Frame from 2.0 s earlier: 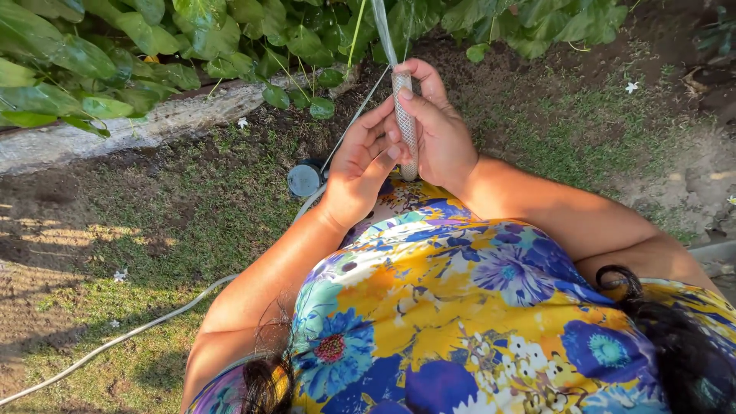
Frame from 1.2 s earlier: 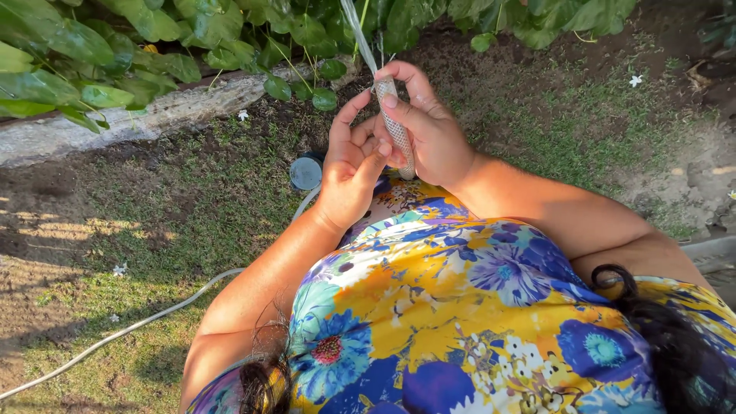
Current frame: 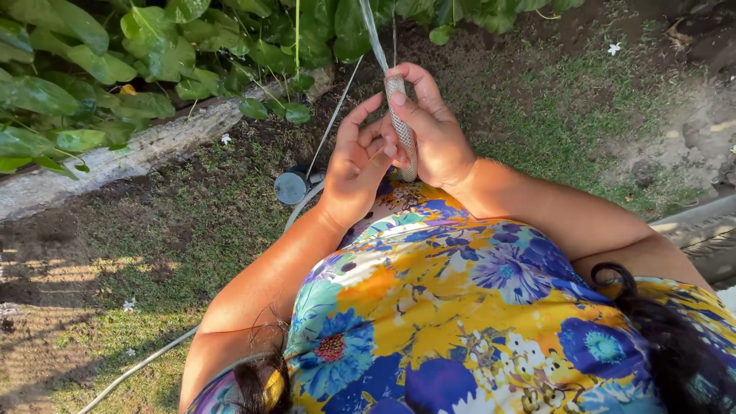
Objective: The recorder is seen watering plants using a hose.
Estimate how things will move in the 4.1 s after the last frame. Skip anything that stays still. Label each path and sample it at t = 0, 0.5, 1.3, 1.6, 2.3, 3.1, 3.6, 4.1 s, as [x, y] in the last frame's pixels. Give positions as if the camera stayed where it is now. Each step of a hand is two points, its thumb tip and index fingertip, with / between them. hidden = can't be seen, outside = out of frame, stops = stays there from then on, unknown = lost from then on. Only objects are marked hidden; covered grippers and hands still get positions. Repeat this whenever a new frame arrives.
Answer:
braided garden hose: [403, 129] [508, 112] [585, 94] [555, 90] [470, 95] [451, 98] [479, 94] [517, 107]
left hand: [393, 149]/[377, 99] [498, 135]/[486, 81] [580, 113]/[566, 64] [548, 110]/[533, 60] [463, 121]/[448, 69] [444, 125]/[427, 73] [469, 119]/[457, 67] [513, 134]/[490, 90]
right hand: [400, 97]/[392, 74] [513, 78]/[504, 56] [600, 56]/[586, 39] [565, 52]/[550, 35] [469, 58]/[456, 42] [446, 60]/[433, 44] [479, 55]/[465, 37] [516, 75]/[496, 61]

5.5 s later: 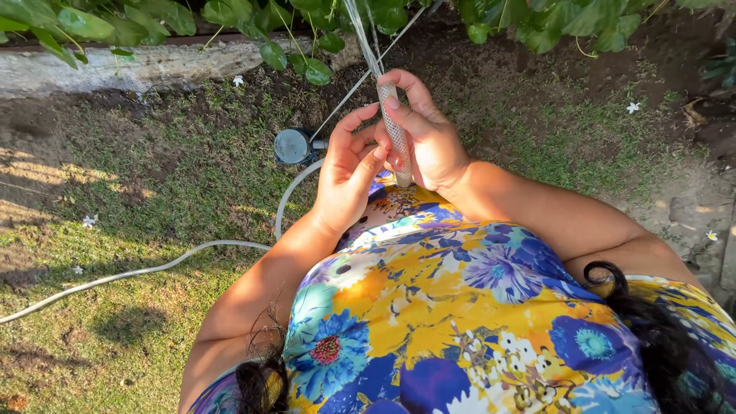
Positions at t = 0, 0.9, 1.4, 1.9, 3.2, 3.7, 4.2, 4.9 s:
braided garden hose: [396, 133] [371, 151] [355, 161] [354, 166] [339, 184] [357, 183] [376, 168] [392, 155]
left hand: [384, 151]/[375, 109] [360, 168]/[351, 126] [342, 177]/[332, 136] [338, 183]/[333, 142] [327, 198]/[318, 155] [343, 197]/[338, 155] [358, 180]/[359, 135] [376, 166]/[379, 121]
right hand: [394, 100]/[383, 80] [365, 116]/[357, 100] [347, 129]/[341, 107] [348, 134]/[341, 113] [330, 153]/[326, 133] [352, 153]/[349, 130] [377, 134]/[374, 110] [397, 123]/[394, 98]

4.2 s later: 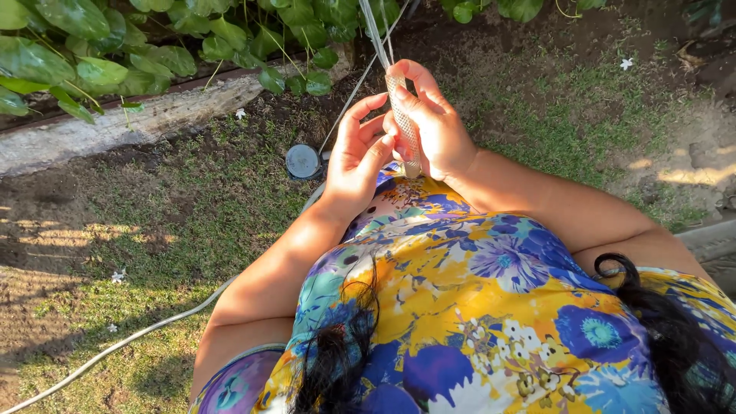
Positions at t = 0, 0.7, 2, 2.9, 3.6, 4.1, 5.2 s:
braided garden hose: [406, 125] [420, 109] [502, 111] [608, 114] [684, 118] [722, 135] [728, 35]
left hand: [391, 140]/[384, 96] [406, 122]/[401, 78] [485, 115]/[490, 79] [588, 122]/[604, 84] [665, 127]/[677, 88] [703, 144]/[713, 102] [703, 30]/outside
right hand: [402, 89]/[394, 70] [420, 73]/[411, 54] [513, 78]/[505, 62] [634, 78]/[624, 65] [714, 85]/[702, 74] outside outside

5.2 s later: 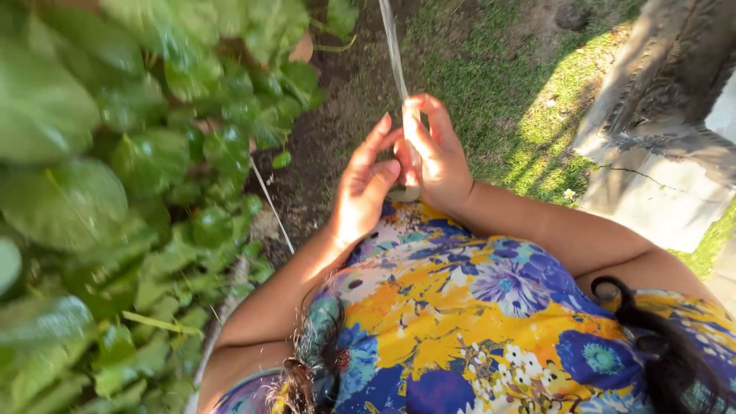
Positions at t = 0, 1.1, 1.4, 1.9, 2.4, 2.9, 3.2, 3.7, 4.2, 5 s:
braided garden hose: [412, 155] outside outside outside outside outside outside outside outside outside
left hand: [393, 168]/[385, 122] outside outside outside outside outside outside outside outside outside
right hand: [414, 119]/[408, 104] outside outside outside outside outside outside outside outside outside

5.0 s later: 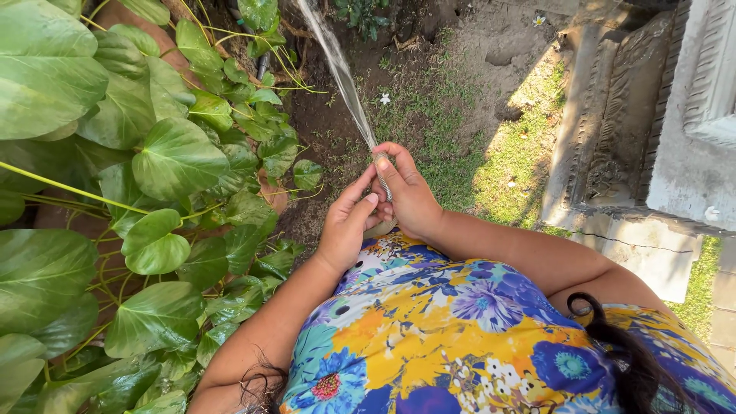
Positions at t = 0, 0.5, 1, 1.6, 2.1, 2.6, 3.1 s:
braided garden hose: [384, 186] [384, 187] [381, 187] [382, 188] [384, 188] [412, 191] [420, 197]
left hand: [373, 198]/[375, 167] [373, 199]/[375, 167] [369, 198]/[372, 167] [371, 200]/[375, 168] [372, 200]/[376, 169] [398, 200]/[405, 168] [406, 206]/[413, 174]
right hand: [381, 162]/[372, 154] [379, 162]/[372, 154] [377, 161]/[369, 152] [379, 165]/[371, 155] [383, 165]/[376, 157] [413, 167]/[407, 157] [421, 173]/[415, 163]

